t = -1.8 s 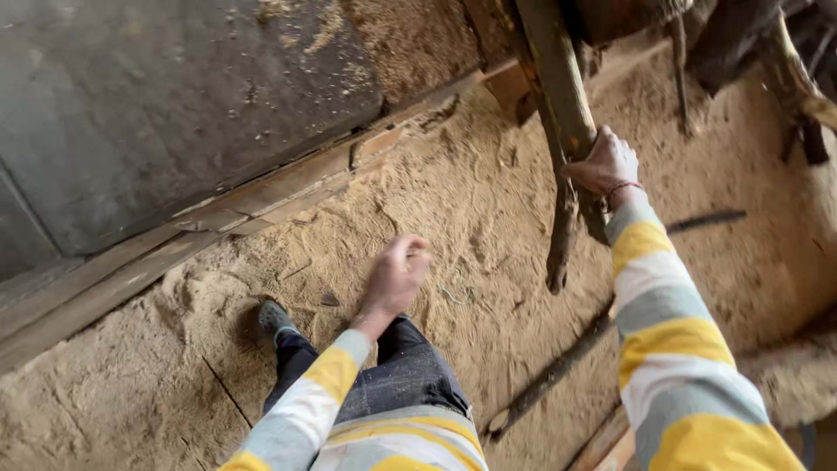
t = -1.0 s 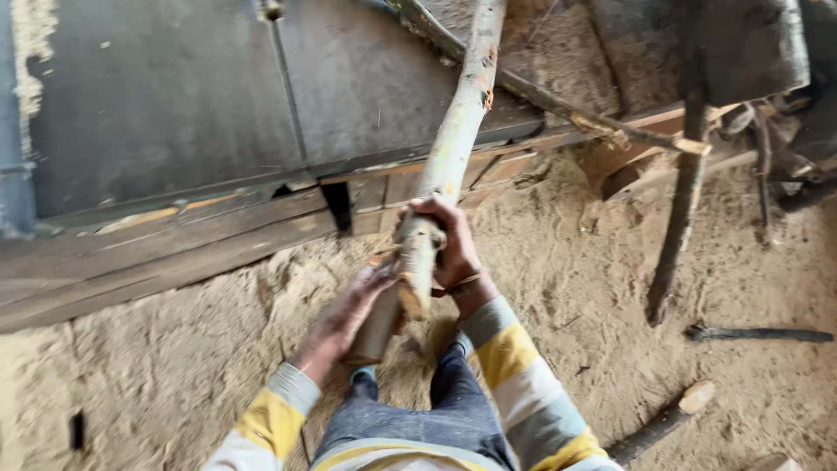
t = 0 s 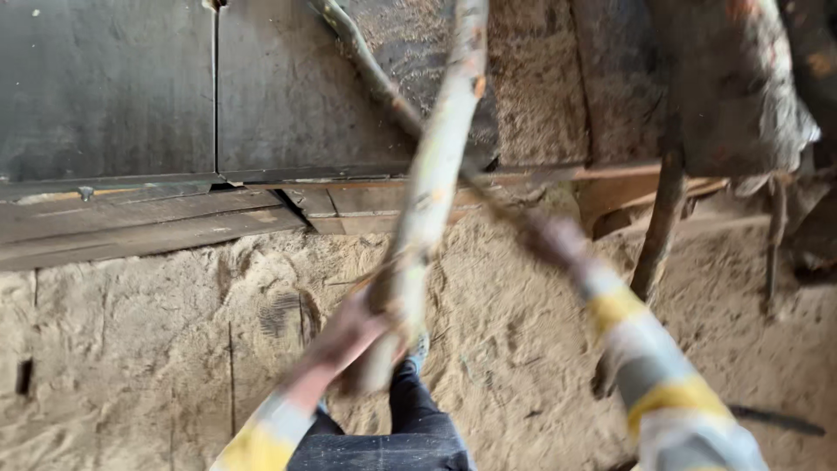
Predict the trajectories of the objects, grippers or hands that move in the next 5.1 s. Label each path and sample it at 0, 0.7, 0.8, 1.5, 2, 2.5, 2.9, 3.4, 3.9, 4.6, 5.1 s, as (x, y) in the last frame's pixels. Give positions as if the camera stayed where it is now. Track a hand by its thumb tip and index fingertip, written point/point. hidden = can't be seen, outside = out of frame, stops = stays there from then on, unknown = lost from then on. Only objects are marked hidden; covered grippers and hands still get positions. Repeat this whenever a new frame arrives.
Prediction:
forked pale branch: (438, 164) (511, 96) (511, 96) (511, 96) (511, 96) (511, 96) (576, 82) (475, 120) (201, 313) (95, 399) (19, 359)
thin crooked branch: (408, 118) (225, 127) (182, 131) (139, 81) (243, 95) (296, 88) hidden hidden hidden hidden hidden
left hand: (413, 323)/(414, 272) (265, 312)/(293, 310) (237, 317)/(268, 329) (192, 193)/(236, 197) (329, 177)/(351, 180) (323, 131)/(352, 125) (330, 105)/(337, 101) (396, 226)/(405, 221) (246, 392)/(256, 344) outside (251, 416)/(230, 346)
right hand: (530, 219)/(513, 206) (250, 277)/(281, 218) (215, 278)/(246, 220) (196, 151)/(224, 121) (302, 180)/(306, 139) (319, 125)/(323, 103) (566, 152)/(613, 105) (485, 221)/(512, 195) (268, 335)/(268, 327) outside (291, 352)/(296, 349)

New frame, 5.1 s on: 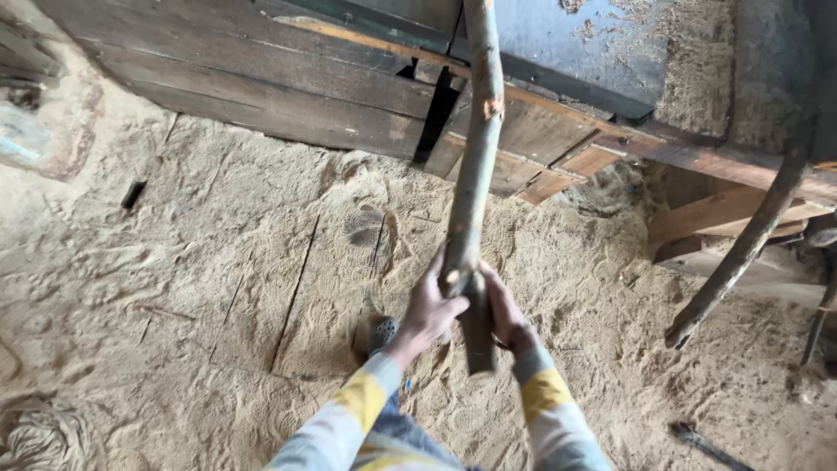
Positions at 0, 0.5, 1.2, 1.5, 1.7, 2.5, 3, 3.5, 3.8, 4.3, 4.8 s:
forked pale branch: (477, 164) (522, 127) (544, 102) (512, 161) (500, 117) (571, 11) outside outside outside outside outside
left hand: (456, 307)/(443, 244) (495, 279)/(473, 219) (509, 218)/(479, 169) (480, 330)/(459, 273) (500, 276)/(467, 229) (539, 182)/(502, 136) (567, 111)/(540, 80) (507, 163)/(482, 109) (450, 164)/(452, 88) (426, 93)/(444, 47) (435, 53)/(446, 10)
right hand: (482, 272)/(465, 273) (491, 302)/(490, 301) (481, 264)/(480, 257) (469, 363)/(467, 340) (495, 309)/(493, 300) (519, 235)/(521, 233) (539, 182)/(547, 175) (502, 139)/(531, 102) (450, 119)/(481, 94) (441, 63)/(476, 51) (445, 27)/(474, 21)

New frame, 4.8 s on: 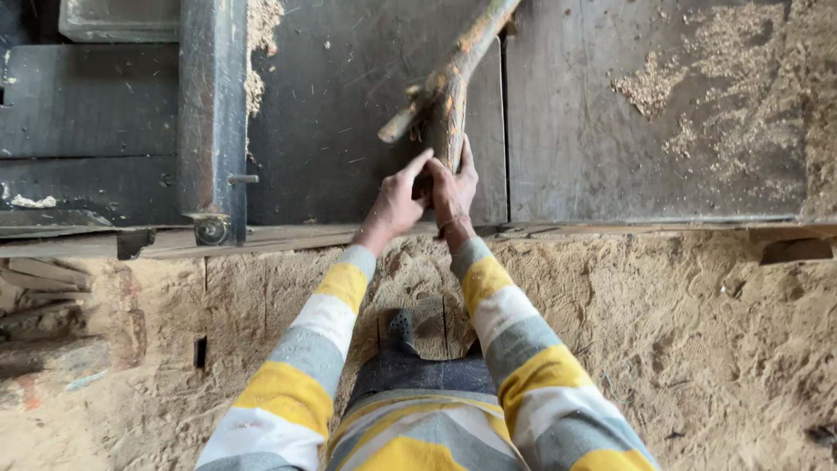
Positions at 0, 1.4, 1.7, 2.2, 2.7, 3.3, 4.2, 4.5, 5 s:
thick log with orange cut end: hidden hidden outside outside outside (808, 103) (690, 61) (711, 89) (658, 156)
left hand: (429, 192)/(428, 148) (710, 280)/(705, 276) (801, 308)/(781, 290) (793, 277)/(739, 268) (700, 249)/(654, 251) (699, 222)/(742, 231) (586, 163)/(535, 147) (624, 172)/(632, 160) (560, 348)/(538, 318)
right hand: (432, 160)/(460, 134) outside outside outside outside outside (655, 157)/(668, 150) (696, 167)/(662, 165) (628, 370)/(600, 337)

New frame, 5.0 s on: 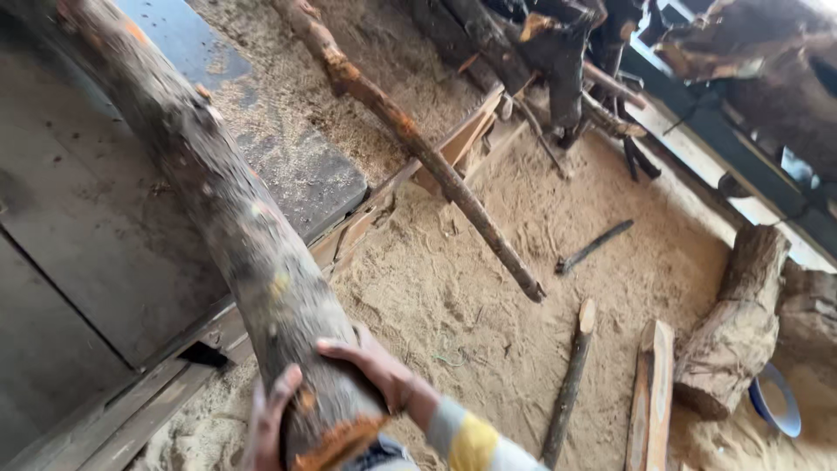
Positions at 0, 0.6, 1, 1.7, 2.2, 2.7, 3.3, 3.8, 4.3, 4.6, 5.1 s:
thick log with orange cut end: (216, 190) (267, 299) (278, 332) (306, 399) (277, 365) (252, 327) (273, 329) (281, 326) (269, 315) (258, 312) (220, 296)
left hand: (291, 370)/(288, 357) outside/(291, 464) outside outside outside outside/(392, 462) (434, 470)/(374, 440) (436, 470)/(372, 442) (425, 468)/(367, 435) (427, 462)/(364, 433) (374, 451)/(331, 424)
right hand: (323, 344)/(326, 330) (330, 281)/(302, 294) (369, 352)/(343, 364) (396, 410)/(380, 413) (360, 353)/(348, 373) (339, 300)/(327, 323) (324, 287)/(310, 310) (331, 275)/(312, 290) (331, 279)/(313, 296) (324, 279)/(308, 298) (310, 278)/(305, 276)

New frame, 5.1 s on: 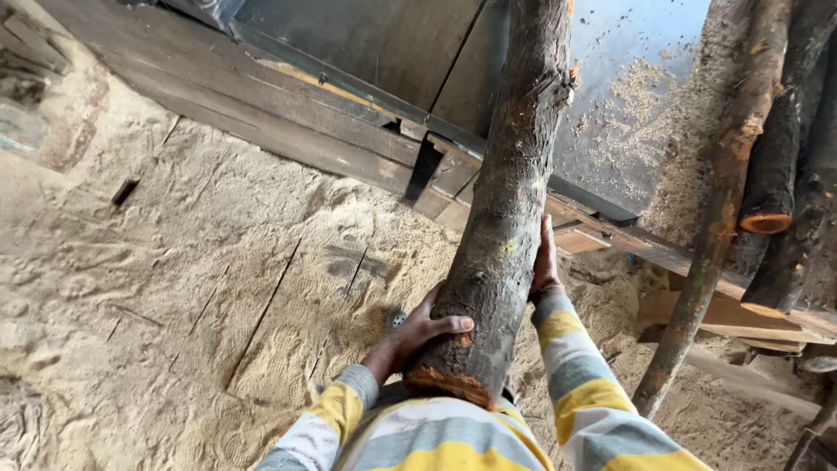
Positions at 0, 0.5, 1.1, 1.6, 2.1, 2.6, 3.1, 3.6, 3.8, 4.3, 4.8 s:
thick log with orange cut end: (521, 157) (505, 216) (477, 223) (519, 166) (540, 161) (550, 153) (574, 128) (593, 104) (584, 104) (548, 193) (514, 166)
left hand: (467, 326)/(441, 285) (417, 426)/(404, 352) (416, 423)/(412, 371) (499, 359)/(477, 314) (522, 331)/(499, 289) (542, 304)/(518, 269) (556, 262)/(533, 232) (561, 223)/(550, 205) (551, 225)/(540, 206) (514, 349)/(480, 301) (492, 309)/(498, 289)
right hand: (550, 219)/(534, 216) (526, 293)/(494, 281) (510, 278)/(474, 275) (556, 219)/(516, 233) (571, 286)/(541, 287) (585, 285)/(543, 293) (604, 246)/(560, 254) (615, 214)/(568, 220) (599, 219)/(553, 224) (556, 333)/(521, 330) (548, 283)/(540, 273)

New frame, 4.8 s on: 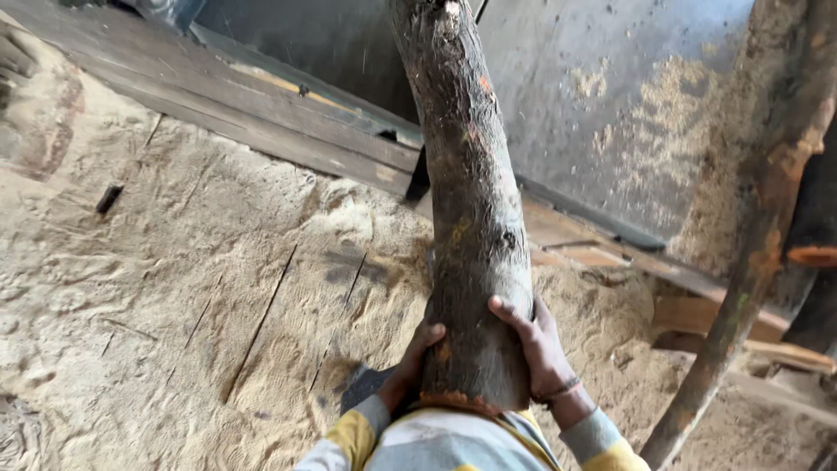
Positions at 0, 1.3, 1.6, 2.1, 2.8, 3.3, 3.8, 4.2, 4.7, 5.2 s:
thick log with orange cut end: (471, 177) (541, 68) (558, 59) (551, 51) (544, 34) (461, 165) (451, 117) (470, 87) (474, 129) (471, 147)
left hand: (440, 332)/(459, 306) (566, 194)/(523, 136) (564, 170)/(522, 111) (544, 86)/(527, 66) (504, 146)/(472, 88) (414, 325)/(387, 222) (416, 240)/(391, 152) (441, 208)/(414, 117) (438, 137)/(428, 100) (413, 138)/(422, 117)
right hand: (498, 306)/(502, 291) (581, 170)/(552, 179) (588, 135)/(551, 146) (577, 68)/(545, 80) (537, 97)/(559, 94) (448, 246)/(484, 227) (453, 177)/(465, 165) (483, 145)/(487, 138) (521, 150)/(524, 133) (534, 176)/(533, 155)

